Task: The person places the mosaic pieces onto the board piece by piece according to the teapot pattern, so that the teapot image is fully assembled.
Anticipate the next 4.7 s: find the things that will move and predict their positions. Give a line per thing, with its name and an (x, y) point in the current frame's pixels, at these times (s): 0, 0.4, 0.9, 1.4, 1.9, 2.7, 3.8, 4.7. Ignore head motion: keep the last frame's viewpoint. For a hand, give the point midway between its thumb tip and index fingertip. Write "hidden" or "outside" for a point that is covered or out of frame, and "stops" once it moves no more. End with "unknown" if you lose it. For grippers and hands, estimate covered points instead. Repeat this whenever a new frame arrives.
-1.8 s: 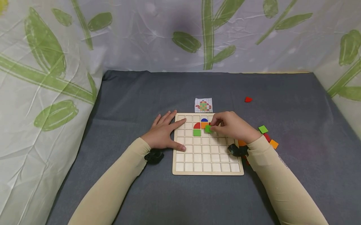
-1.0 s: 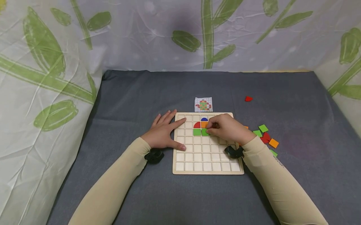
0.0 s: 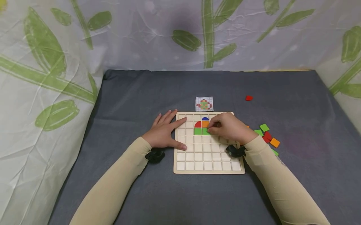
green square tile: (259, 133) (259, 133) (259, 133) (259, 133) (259, 133) (249, 128) (217, 126) (214, 132)
right hand: (203, 131) (210, 124) (228, 123) (243, 128) (250, 133) (244, 129) (214, 127) (212, 131)

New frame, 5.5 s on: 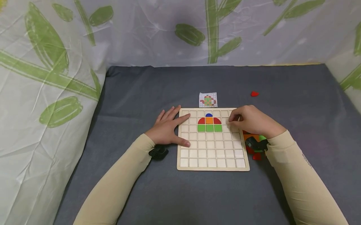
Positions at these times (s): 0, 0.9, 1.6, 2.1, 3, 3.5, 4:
orange square tile: (247, 137) (247, 137) (247, 136) (239, 133) (219, 134) stops
right hand: (224, 124) (240, 139) (242, 138) (235, 134) (217, 134) (215, 136) (214, 136)

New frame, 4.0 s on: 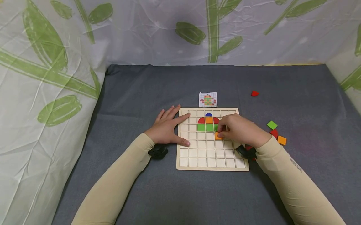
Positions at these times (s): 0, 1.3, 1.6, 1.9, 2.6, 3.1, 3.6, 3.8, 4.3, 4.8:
green square tile: (272, 125) (272, 125) (272, 125) (272, 125) (266, 123) (259, 123) (250, 122) (244, 122) (231, 122) (219, 126)
right hand: (214, 136) (245, 121) (253, 120) (260, 120) (259, 123) (254, 122) (244, 121) (239, 121) (226, 119) (217, 125)

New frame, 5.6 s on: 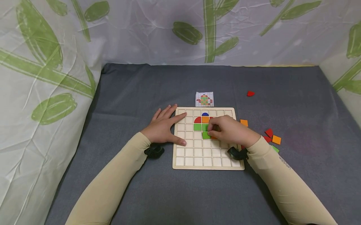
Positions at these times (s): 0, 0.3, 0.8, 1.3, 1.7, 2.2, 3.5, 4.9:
orange square tile: (244, 123) (244, 123) (244, 123) (244, 123) (244, 123) (244, 123) (225, 120) (197, 134)
right hand: (204, 134) (205, 134) (209, 133) (225, 119) (234, 120) (237, 122) (221, 120) (194, 134)

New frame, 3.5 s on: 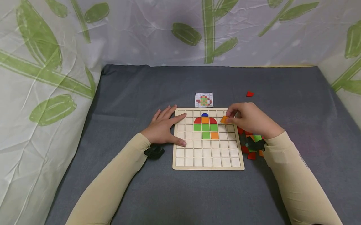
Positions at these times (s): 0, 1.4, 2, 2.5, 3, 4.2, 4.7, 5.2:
orange square tile: (225, 120) (197, 135) stops
right hand: (221, 120) (194, 134) (194, 135) (194, 135) (199, 132) (231, 134) (240, 137) (242, 139)

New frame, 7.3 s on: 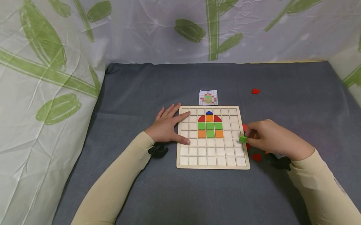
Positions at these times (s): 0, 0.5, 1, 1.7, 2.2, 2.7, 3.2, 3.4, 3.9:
green square tile: (243, 139) (226, 137) (220, 142) stops
right hand: (240, 142) (225, 139) (219, 141) (219, 142) (229, 133) (242, 135) (248, 138) stops

